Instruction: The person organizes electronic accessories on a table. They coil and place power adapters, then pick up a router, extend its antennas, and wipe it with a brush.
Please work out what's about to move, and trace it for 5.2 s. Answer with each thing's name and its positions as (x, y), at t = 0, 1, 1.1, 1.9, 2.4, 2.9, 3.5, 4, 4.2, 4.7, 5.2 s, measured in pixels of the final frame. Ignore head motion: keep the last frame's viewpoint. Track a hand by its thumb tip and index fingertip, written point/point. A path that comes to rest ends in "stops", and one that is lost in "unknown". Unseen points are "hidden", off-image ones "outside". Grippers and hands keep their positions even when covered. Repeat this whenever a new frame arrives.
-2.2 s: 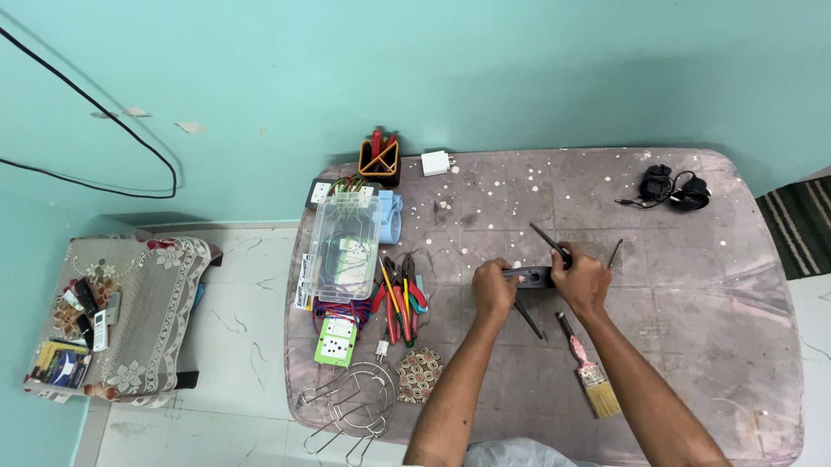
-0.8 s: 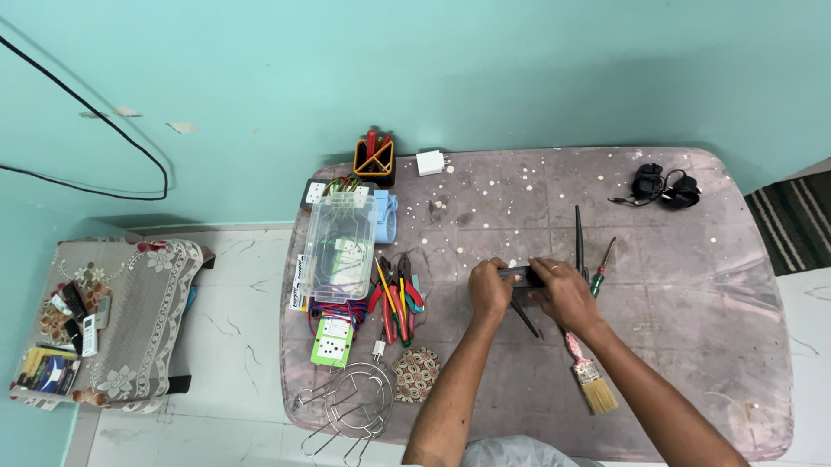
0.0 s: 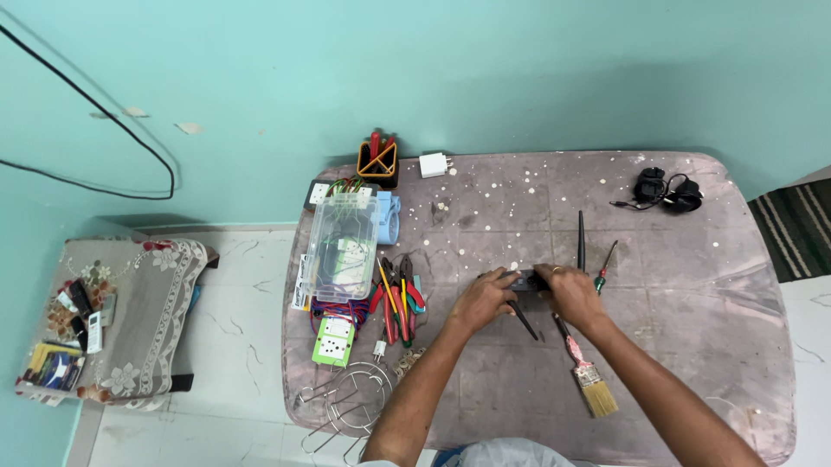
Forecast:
left hand: (512, 317)/(513, 301) (520, 306)/(514, 278) (521, 305)/(514, 278) (527, 295)/(516, 277) (527, 292)/(521, 274) (528, 278)/(519, 271) (509, 256)/(496, 240) (489, 255)/(488, 256) (491, 254)/(490, 253) (501, 253)/(500, 252) (501, 254)/(499, 252)
right hand: (545, 292)/(539, 266) (554, 290)/(544, 268) (554, 289)/(544, 266) (589, 303)/(579, 262) (568, 295)/(569, 266) stops

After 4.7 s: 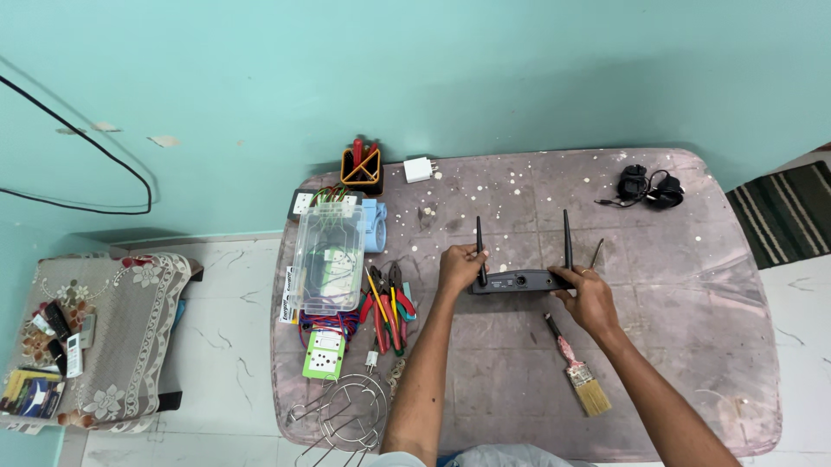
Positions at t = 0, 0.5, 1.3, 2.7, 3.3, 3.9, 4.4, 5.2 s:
paintbrush with red and white handle: (574, 367) (574, 367) (574, 367) (570, 365) (530, 309) (488, 302) (491, 301) (542, 276)
left hand: (487, 252)/(486, 251) (487, 253)/(485, 251) (505, 284)/(479, 237) (498, 296)/(500, 260) (489, 295)/(479, 267) (486, 292)/(480, 277) (486, 293)/(483, 274) (497, 298)/(483, 273)
right hand: (553, 293)/(551, 266) (555, 293)/(552, 267) (552, 294)/(550, 267) (566, 355)/(566, 347) (531, 311)/(530, 304) (488, 313)/(490, 302) (494, 310)/(492, 299) (553, 273)/(550, 272)

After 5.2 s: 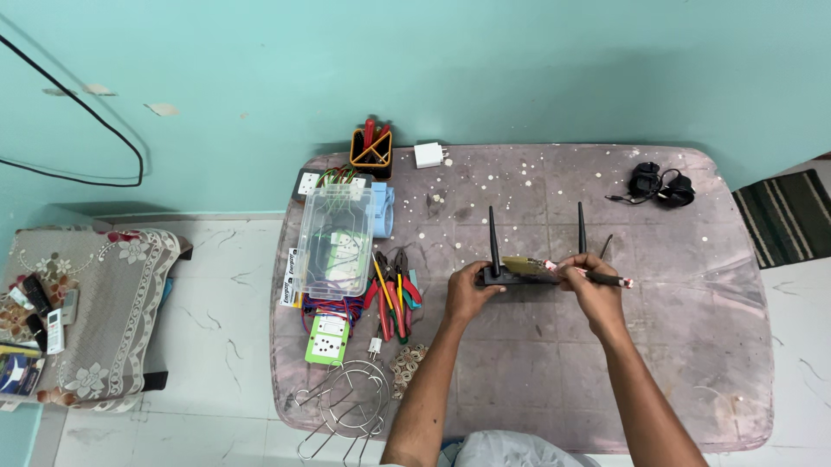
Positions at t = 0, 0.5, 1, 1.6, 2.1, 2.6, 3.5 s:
paintbrush with red and white handle: (556, 270) (552, 271) (560, 274) (577, 273) (562, 278) (555, 272) (580, 273)
right hand: (565, 268)/(562, 266) (560, 265)/(559, 272) (561, 270)/(567, 275) (576, 269)/(581, 271) (559, 275)/(567, 276) (551, 270)/(560, 269) (575, 270)/(582, 266)

